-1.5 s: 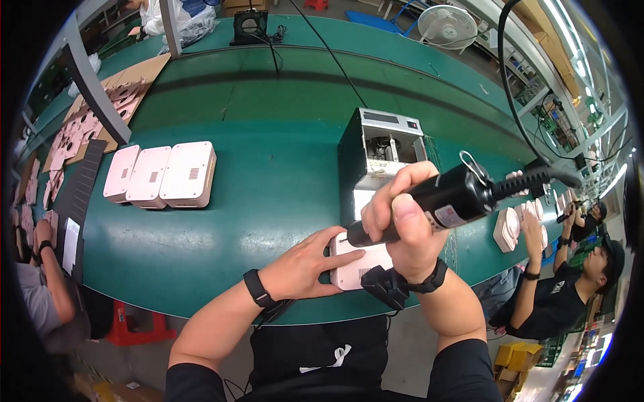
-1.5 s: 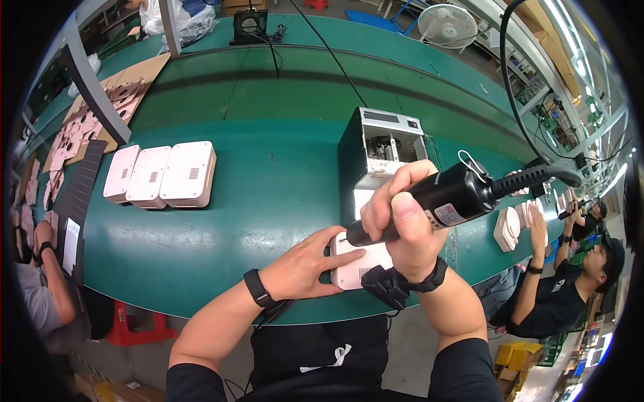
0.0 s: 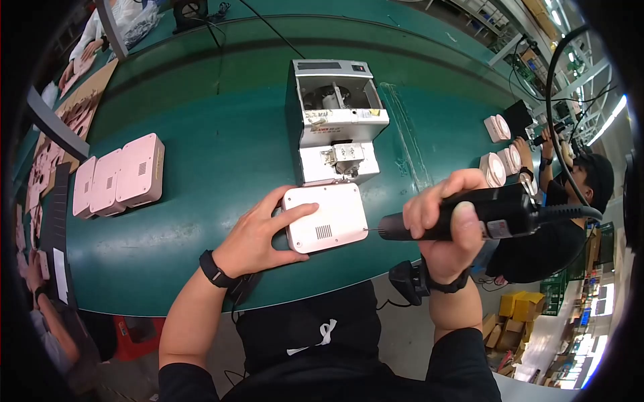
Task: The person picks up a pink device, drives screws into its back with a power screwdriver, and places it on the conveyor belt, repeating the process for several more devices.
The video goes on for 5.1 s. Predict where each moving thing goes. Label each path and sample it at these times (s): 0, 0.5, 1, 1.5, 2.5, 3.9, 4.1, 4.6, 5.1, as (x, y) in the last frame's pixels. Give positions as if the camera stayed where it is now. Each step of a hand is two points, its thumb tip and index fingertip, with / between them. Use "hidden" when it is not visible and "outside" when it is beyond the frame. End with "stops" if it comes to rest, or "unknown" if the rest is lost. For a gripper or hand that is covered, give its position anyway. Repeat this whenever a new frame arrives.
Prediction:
black power screwdriver: (463, 216) (456, 215) (452, 211) (441, 122) (421, 259) (370, 269) (353, 285) (337, 292) (420, 343)
pink device: (325, 216) (322, 217) (320, 218) (323, 218) (314, 220) hidden (310, 219) (308, 220) (348, 229)
right hand: (467, 207)/(449, 188) (456, 206)/(442, 190) (455, 211)/(437, 188) (442, 93)/(423, 92) (411, 277)/(407, 227) (365, 311)/(364, 225) (327, 331)/(343, 244) (305, 342)/(329, 260) (380, 372)/(386, 331)

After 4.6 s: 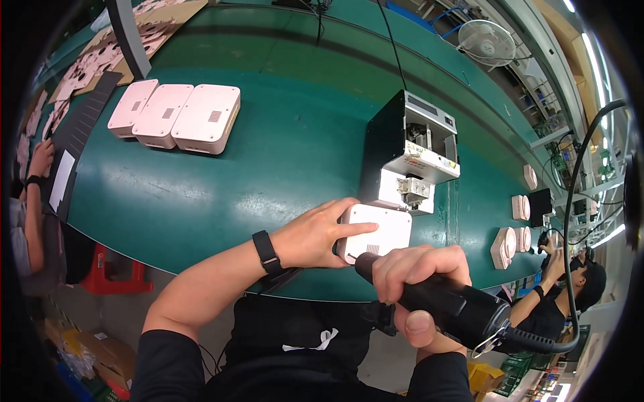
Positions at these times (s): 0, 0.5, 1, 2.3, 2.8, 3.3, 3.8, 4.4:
black power screwdriver: (433, 295) (445, 358) (388, 354) (441, 314) (513, 265) (501, 196) (492, 231) (491, 227)
pink device: (375, 233) (416, 252) (480, 239) (510, 215) stops
pink device: (206, 118) (206, 118) (206, 118) (335, 233) (374, 250) stops
left hand: (348, 259)/(378, 227) (350, 271)/(375, 234) (448, 214)/(442, 236) (309, 269)/(341, 240) (335, 280)/(367, 231) (336, 279)/(368, 232) stops
right hand: (405, 333)/(420, 271) (411, 378)/(428, 342) (359, 361)/(381, 345) (405, 313)/(425, 290) (515, 257)/(511, 240) (506, 174)/(497, 171) (493, 216)/(483, 205) (492, 216)/(483, 203)

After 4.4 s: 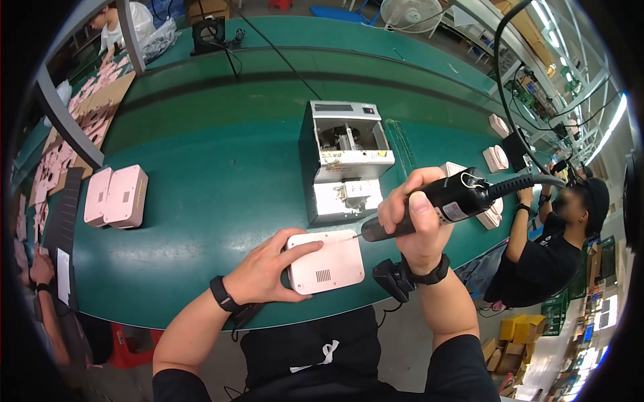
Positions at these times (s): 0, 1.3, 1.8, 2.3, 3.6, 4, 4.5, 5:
black power screwdriver: (430, 206) (429, 187) (428, 189) (448, 177) (381, 207) (435, 196) (444, 179) (445, 272)
pink device: (325, 261) (345, 252) (343, 250) stops
left hand: (307, 295)/(322, 247) (327, 285)/(347, 244) (326, 285)/(346, 244) (328, 283)/(345, 244) (329, 288)/(348, 246) (326, 283)/(343, 242) stops
right hand: (422, 194)/(414, 182) (427, 166)/(414, 162) (423, 170)/(410, 166) (448, 151)/(434, 146) (378, 206)/(367, 185) (438, 182)/(417, 168) (441, 159)/(424, 156) (461, 280)/(442, 248)

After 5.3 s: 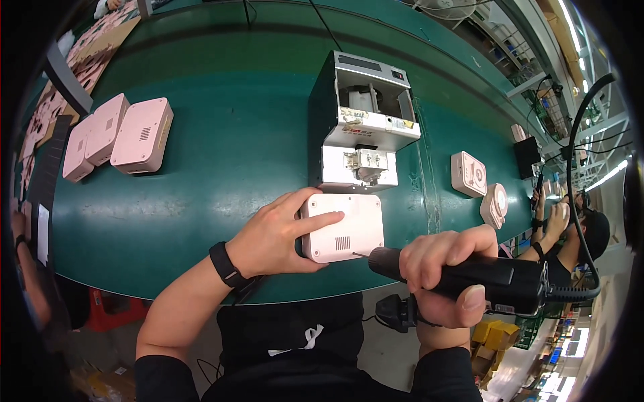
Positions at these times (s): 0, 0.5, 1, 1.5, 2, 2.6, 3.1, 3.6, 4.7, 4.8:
black power screwdriver: (461, 276) (455, 286) (495, 179) (482, 197) (476, 252) (471, 248) (478, 153) (438, 279) (408, 273) (406, 271)
pink device: (342, 227) (343, 233) (333, 225) (336, 227) (343, 227) (339, 224) (336, 225) (326, 222) stops
right hand: (479, 293)/(457, 249) (454, 312)/(438, 258) (524, 162)/(494, 144) (497, 177)/(475, 166) (487, 252)/(472, 223) (482, 251)/(462, 223) (490, 129)/(469, 121) (494, 305)/(450, 236) (468, 321)/(457, 248) (467, 320)/(456, 248)

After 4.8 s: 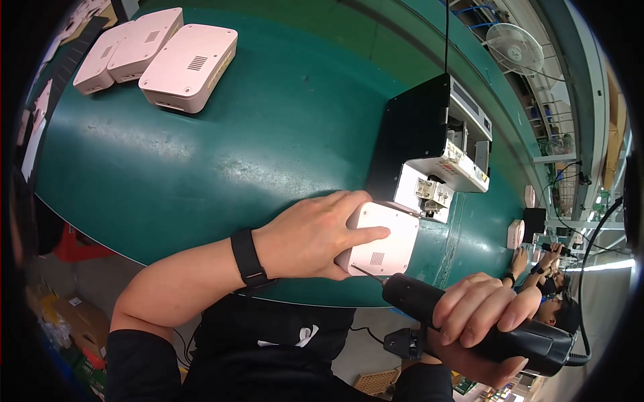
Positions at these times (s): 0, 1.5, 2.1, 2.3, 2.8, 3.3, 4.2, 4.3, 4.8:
black power screwdriver: (473, 325) (468, 341) (447, 380) (434, 374) (433, 369) (458, 329) (538, 278) (546, 248) (534, 249)
pink device: (379, 239) (384, 245) (439, 289) (461, 283) (508, 255) stops
pink device: (189, 66) (189, 66) (189, 66) (189, 66) (189, 66) (194, 61) (379, 262) (377, 260) (376, 244)
left hand: (344, 268)/(389, 233) (345, 264)/(388, 233) (382, 271)/(382, 235) (431, 242)/(410, 242) (448, 241)/(435, 236) (224, 92)/(218, 44) (328, 281)/(378, 236) (325, 283)/(372, 233) (322, 264)/(372, 222)
right hand: (514, 371)/(513, 315) outside/(482, 321) (415, 391)/(449, 365) (408, 377)/(435, 356) (411, 368)/(433, 348) (464, 333)/(459, 310) (552, 267)/(547, 252) (561, 231)/(552, 220) (546, 230)/(535, 219)

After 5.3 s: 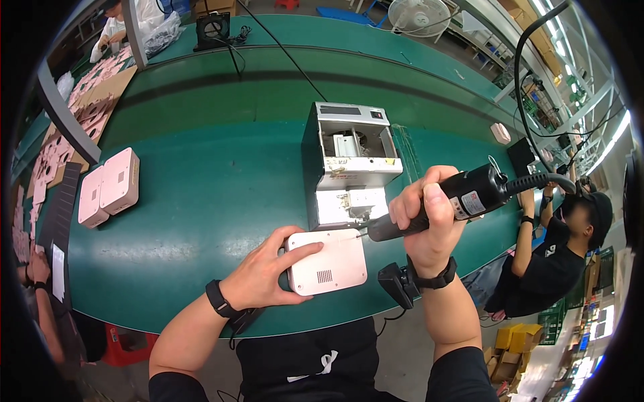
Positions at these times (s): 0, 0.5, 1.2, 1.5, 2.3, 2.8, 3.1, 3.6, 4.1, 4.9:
black power screwdriver: (441, 204) (437, 206) (448, 204) (424, 200) (451, 185) (413, 222) (381, 214) (400, 204) (449, 205) (473, 270)
left hand: (303, 295)/(322, 246) (306, 294)/(320, 246) (312, 302)/(326, 256) (313, 301)/(329, 258) (315, 304)/(330, 258) (312, 299)/(333, 256) (313, 299)/(335, 258) (314, 295)/(337, 256) (311, 299)/(333, 258) (306, 295)/(328, 253)
right hand: (429, 186)/(425, 181) (421, 194)/(420, 187) (444, 184)/(430, 173) (416, 186)/(407, 177) (454, 161)/(441, 155) (413, 215)/(394, 192) (342, 216)/(349, 194) (378, 193)/(371, 179) (448, 188)/(428, 175) (488, 265)/(470, 244)

